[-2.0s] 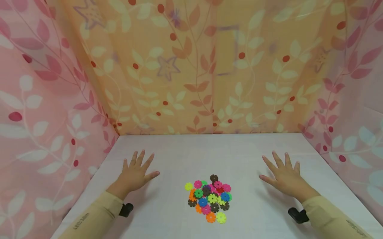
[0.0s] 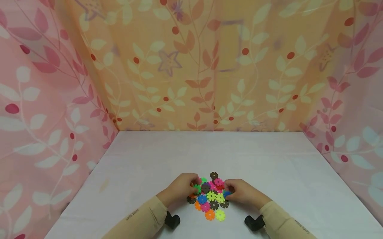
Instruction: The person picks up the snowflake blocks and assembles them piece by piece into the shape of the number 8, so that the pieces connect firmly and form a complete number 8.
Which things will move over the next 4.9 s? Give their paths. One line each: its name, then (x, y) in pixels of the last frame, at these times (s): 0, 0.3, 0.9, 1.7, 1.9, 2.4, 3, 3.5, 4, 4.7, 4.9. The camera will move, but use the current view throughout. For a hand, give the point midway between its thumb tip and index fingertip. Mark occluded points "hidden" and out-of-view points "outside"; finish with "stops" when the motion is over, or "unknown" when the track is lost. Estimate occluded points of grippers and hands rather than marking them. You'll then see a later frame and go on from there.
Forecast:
green snowflake block: (197, 189) (198, 186) (203, 183) (205, 184) (204, 185) (205, 191) (201, 189) (203, 189) (204, 187) (205, 185) (205, 184)
blue snowflake block: (227, 194) (226, 190) (211, 181) (210, 183) (210, 184) (208, 185) (203, 183) (204, 182) (201, 180) stops
yellow snowflake block: (220, 198) (220, 198) (220, 198) (220, 198) (220, 198) (220, 198) (220, 198) (220, 199) (222, 199) (213, 189) (212, 187)
left hand: (199, 191) (196, 187) (202, 182) (204, 184) (204, 185) (204, 188) (199, 188) (201, 187) (201, 188) (203, 186) (204, 185)
right hand: (226, 197) (224, 194) (211, 183) (211, 185) (210, 187) (209, 187) (218, 196) (220, 200) (222, 200) (214, 192) (212, 191)

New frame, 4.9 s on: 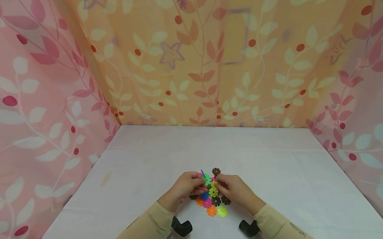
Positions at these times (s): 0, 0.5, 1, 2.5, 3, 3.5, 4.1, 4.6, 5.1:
green snowflake block: (207, 181) (207, 182) (208, 185) (204, 191) (204, 193) (202, 191) (202, 192) stops
blue snowflake block: (203, 174) (203, 174) (205, 179) (208, 181) (208, 181) (207, 181) (206, 182) (207, 186) (207, 187)
yellow snowflake block: (214, 184) (214, 184) (212, 190) (208, 195) (206, 196) (203, 194) (202, 195) (203, 199) (203, 201)
brown snowflake block: (216, 171) (216, 171) (216, 171) (216, 171) (216, 169) (215, 171) (211, 176) (210, 179) (210, 181)
right hand: (214, 188) (216, 189) (215, 192) (216, 172) (216, 171) (216, 169) (210, 173) (208, 177) (208, 180)

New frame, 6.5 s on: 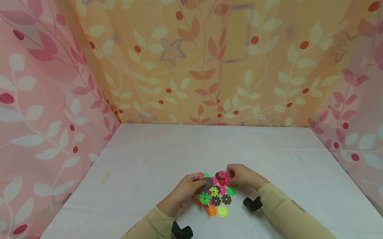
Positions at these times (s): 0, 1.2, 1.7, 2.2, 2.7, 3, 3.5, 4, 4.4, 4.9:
green snowflake block: (205, 198) (202, 200) (210, 203) (213, 206) (211, 209) (211, 209) (212, 208) (213, 209) (211, 211) (217, 214)
blue snowflake block: (205, 189) (203, 191) (211, 194) (212, 197) (209, 201) (209, 200) (209, 200) (210, 200) (210, 202) (213, 207)
yellow snowflake block: (209, 206) (206, 208) (216, 210) (217, 212) (219, 214) (218, 214) (218, 213) (219, 214) (219, 216) (226, 218)
brown snowflake block: (207, 182) (207, 187) (210, 188) (210, 192) (207, 194) (207, 193) (207, 194) (207, 194) (207, 196) (209, 200)
pink snowflake block: (227, 180) (212, 181) (214, 180) (214, 180) (212, 188) (212, 188) (213, 184) (213, 187) (213, 189) (212, 192)
green snowflake block: (231, 191) (231, 191) (231, 191) (231, 191) (230, 190) (229, 188) (218, 177) (216, 178) (214, 181) (213, 184)
left hand: (206, 184) (207, 184) (212, 184) (215, 185) (212, 187) stops
right hand: (228, 182) (212, 184) (215, 183) (216, 183) (230, 192) (230, 188) (217, 179) (214, 180) (213, 184) (213, 184)

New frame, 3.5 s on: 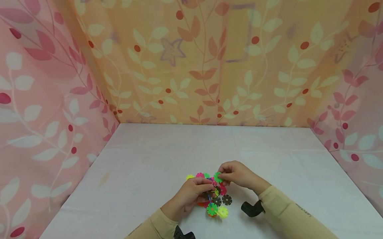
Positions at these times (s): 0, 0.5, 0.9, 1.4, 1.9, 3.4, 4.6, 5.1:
green snowflake block: (212, 209) (214, 210) (212, 212) (218, 215) (220, 213) (214, 217) (221, 220) (221, 220)
blue snowflake block: (210, 200) (211, 201) (210, 203) (214, 208) (214, 206) (210, 209) (214, 216) (214, 216)
yellow snowflake block: (219, 214) (220, 215) (219, 217) (227, 219) (227, 213) (222, 218) (229, 219) (229, 219)
brown snowflake block: (208, 195) (208, 195) (208, 197) (209, 201) (208, 199) (206, 201) (207, 211) (207, 211)
pink snowflake block: (214, 185) (213, 188) (213, 190) (212, 193) (209, 193) (207, 195) (206, 203) (206, 203)
green snowflake block: (218, 177) (217, 178) (215, 182) (214, 185) (209, 183) (209, 186) (204, 195) (204, 196)
brown snowflake block: (227, 199) (227, 199) (227, 199) (227, 199) (226, 199) (213, 182) (205, 187) (207, 187)
right hand: (217, 180) (215, 181) (214, 184) (213, 185) (227, 200) (213, 184) (212, 195) (214, 186)

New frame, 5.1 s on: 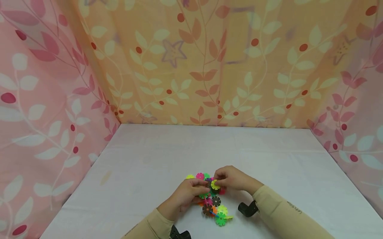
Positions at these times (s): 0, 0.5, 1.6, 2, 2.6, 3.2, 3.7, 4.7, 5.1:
green snowflake block: (221, 219) (222, 219) (224, 220) (224, 218) (222, 216) (224, 216) (224, 217) (229, 218) (232, 216)
blue snowflake block: (214, 215) (215, 215) (216, 216) (216, 215) (215, 214) (216, 214) (217, 215) (221, 217) (225, 216)
yellow snowflake block: (229, 218) (230, 218) (232, 217) (231, 214) (230, 212) (231, 212) (231, 213) (236, 212) (237, 209)
brown snowflake block: (207, 210) (208, 210) (210, 211) (209, 211) (207, 211) (208, 212) (209, 212) (214, 215) (217, 216)
pink snowflake block: (206, 202) (206, 203) (207, 204) (206, 204) (203, 204) (204, 205) (204, 206) (208, 208) (211, 210)
green snowflake block: (204, 195) (205, 195) (205, 197) (203, 196) (200, 196) (201, 197) (201, 198) (204, 201) (207, 203)
brown snowflake block: (207, 187) (208, 186) (208, 188) (205, 189) (201, 189) (202, 189) (202, 190) (205, 193) (207, 195)
yellow snowflake block: (215, 185) (213, 179) (211, 181) (208, 181) (203, 182) (203, 182) (205, 183) (207, 185) (206, 187)
red snowflake block: hidden hidden hidden hidden (222, 181) (221, 178) (215, 178) (211, 180) (213, 181)
right hand: (214, 186) (211, 181) (209, 183) (210, 176) (221, 181) (219, 181) (215, 181) (209, 184) (212, 181)

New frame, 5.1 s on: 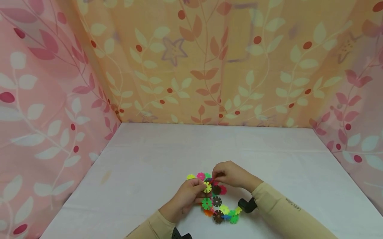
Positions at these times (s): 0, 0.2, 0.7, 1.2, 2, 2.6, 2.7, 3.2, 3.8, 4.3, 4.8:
green snowflake block: (207, 204) (205, 206) (203, 206) (204, 206) (204, 208) (204, 211) stops
brown snowflake block: (207, 196) (205, 197) (203, 198) (204, 198) (205, 199) (202, 203) stops
yellow snowflake block: (207, 187) (206, 189) (203, 189) (204, 190) (205, 191) (202, 195) stops
brown snowflake block: (217, 190) (217, 190) (216, 189) (212, 180) (208, 186) (204, 187) (205, 187) stops
right hand: (213, 182) (217, 180) (216, 190) (212, 185) (208, 188) (207, 177) (207, 179) (210, 183) (209, 178) (209, 181) (206, 183)

